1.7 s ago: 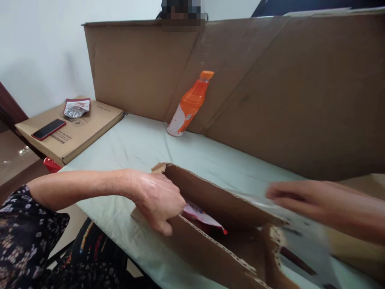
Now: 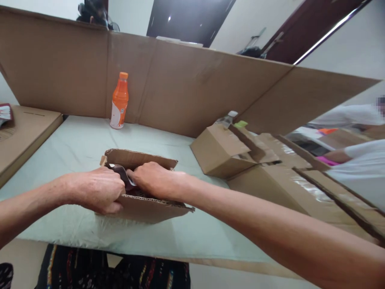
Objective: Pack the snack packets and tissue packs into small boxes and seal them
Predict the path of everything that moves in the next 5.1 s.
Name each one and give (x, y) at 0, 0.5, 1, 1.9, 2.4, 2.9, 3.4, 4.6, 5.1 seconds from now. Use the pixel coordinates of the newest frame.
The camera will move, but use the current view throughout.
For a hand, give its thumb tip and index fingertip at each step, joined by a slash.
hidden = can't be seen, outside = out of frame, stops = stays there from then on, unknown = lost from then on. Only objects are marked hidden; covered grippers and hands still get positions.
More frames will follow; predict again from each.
small cardboard box: (144, 189) (146, 192) (145, 189) (143, 185) (143, 187) (140, 187) (141, 189) (135, 184) (221, 204)
white and brown pouch: (122, 177) (129, 180) (131, 182) (147, 177) (147, 177) hidden hidden hidden hidden
right hand: (139, 182)/(136, 183) (143, 188)/(141, 189) (139, 188)/(125, 185) (189, 210)/(166, 184) (174, 205)/(177, 175) (169, 194)/(155, 183) (166, 224)/(153, 195) (155, 215)/(142, 182) (239, 231)/(236, 203)

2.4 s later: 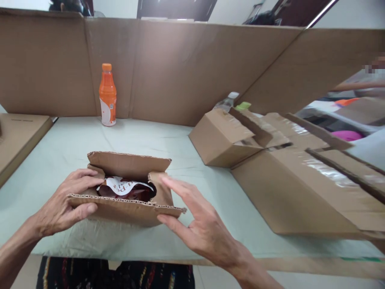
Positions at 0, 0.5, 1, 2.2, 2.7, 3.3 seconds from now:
small cardboard box: (126, 193) (125, 192) (127, 193) (122, 187) (218, 201) (274, 185)
left hand: (96, 203)/(106, 183) (95, 186)/(102, 172) (96, 189)/(108, 187) (94, 186)/(104, 179) (153, 190)/(160, 172) (143, 212)/(149, 199)
right hand: (161, 210)/(161, 177) (157, 197)/(142, 186) (154, 230)/(142, 198) (146, 220)/(130, 185) (240, 229)/(235, 199) (252, 214)/(266, 197)

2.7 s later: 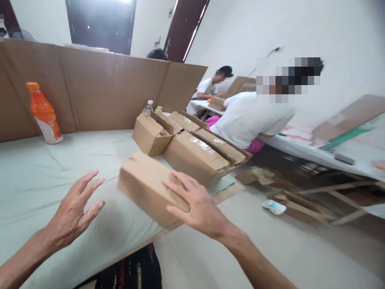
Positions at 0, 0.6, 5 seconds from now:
small cardboard box: (152, 189) (175, 166) (138, 191)
left hand: (98, 200)/(103, 181) (105, 225)/(109, 209) (63, 256)/(49, 218)
right hand: (168, 204)/(161, 183) (171, 190)/(173, 175) (150, 210)/(146, 208)

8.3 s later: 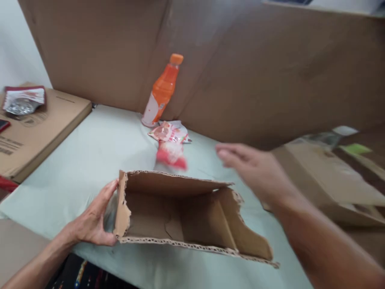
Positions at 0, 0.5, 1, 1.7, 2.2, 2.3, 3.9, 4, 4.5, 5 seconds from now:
small cardboard box: (183, 217) (119, 125) (67, 81) hidden hidden hidden (77, 80) stops
small cardboard box: (325, 181) (325, 181) (325, 181) (325, 181) (312, 169) (314, 169) (213, 261) (202, 251) (190, 242) hidden
white Super Meal pouch: hidden hidden hidden hidden hidden hidden outside outside (181, 142) (181, 142)
red and orange snack packet: hidden hidden hidden hidden hidden hidden (182, 239) (182, 239) (182, 239) (238, 198)
left hand: (118, 237)/(114, 182) (77, 161)/(42, 112) (63, 102)/(23, 72) (160, 149)/(154, 126) (141, 201)/(147, 182) (140, 203)/(146, 183) (150, 272)/(148, 192) (145, 267)/(142, 189) (139, 264)/(131, 183) unknown
right hand: (214, 151)/(208, 151) (186, 201)/(181, 192) (187, 202)/(182, 193) (192, 193)/(187, 182) (344, 164)/(348, 154) (340, 169)/(335, 159) unknown

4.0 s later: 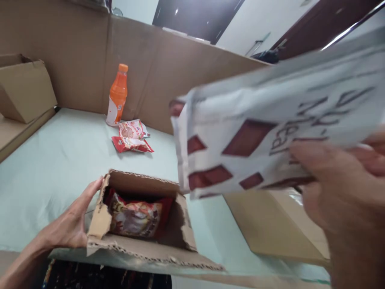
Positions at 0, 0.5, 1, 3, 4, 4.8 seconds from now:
small cardboard box: (144, 218) (132, 212) hidden hidden (33, 101) (33, 101)
small cardboard box: (274, 225) hidden hidden (229, 215) (158, 231) (142, 227)
white Super Meal pouch: (271, 132) (139, 140) stops
red and orange snack packet: (137, 217) (137, 217) (158, 171) (153, 126) (153, 126) hidden
white Super Meal pouch: hidden hidden hidden (263, 198) (149, 211) (161, 159)
red and orange snack packet: hidden hidden hidden hidden (151, 242) (123, 222)
left hand: (102, 245)/(98, 180) (93, 240)/(90, 177) unknown
right hand: (267, 148)/(279, 145) (155, 155)/(149, 156) (169, 167)/(161, 172) (257, 218)/(246, 211) (189, 219)/(183, 234) (153, 223)/(144, 225)

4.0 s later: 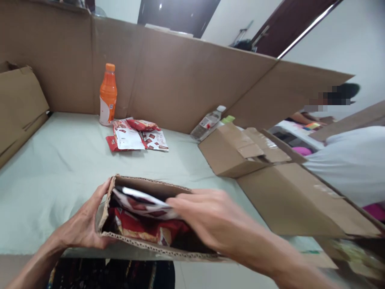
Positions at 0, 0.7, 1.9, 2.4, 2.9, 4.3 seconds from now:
small cardboard box: (156, 221) (140, 217) (53, 114) (63, 110) (72, 106) (72, 106)
small cardboard box: (232, 151) (232, 151) (232, 151) (233, 142) (233, 155) (183, 243)
white Super Meal pouch: (147, 204) (156, 154) stops
red and orange snack packet: (147, 230) (123, 217) (179, 136) stops
left hand: (112, 240)/(107, 178) (103, 241)/(97, 180) (63, 129)/(43, 116) unknown
right hand: (180, 205)/(175, 219) (150, 214)/(142, 217) (167, 180)/(162, 180) (253, 145)/(262, 140) (256, 160)/(250, 155) (179, 231)/(180, 241)

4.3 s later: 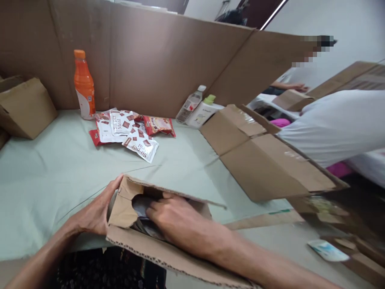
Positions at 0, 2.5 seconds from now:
small cardboard box: (274, 167) (261, 164)
silvery white pouch: (144, 211) (155, 148)
right hand: (160, 215)/(161, 223) (274, 145)/(295, 159)

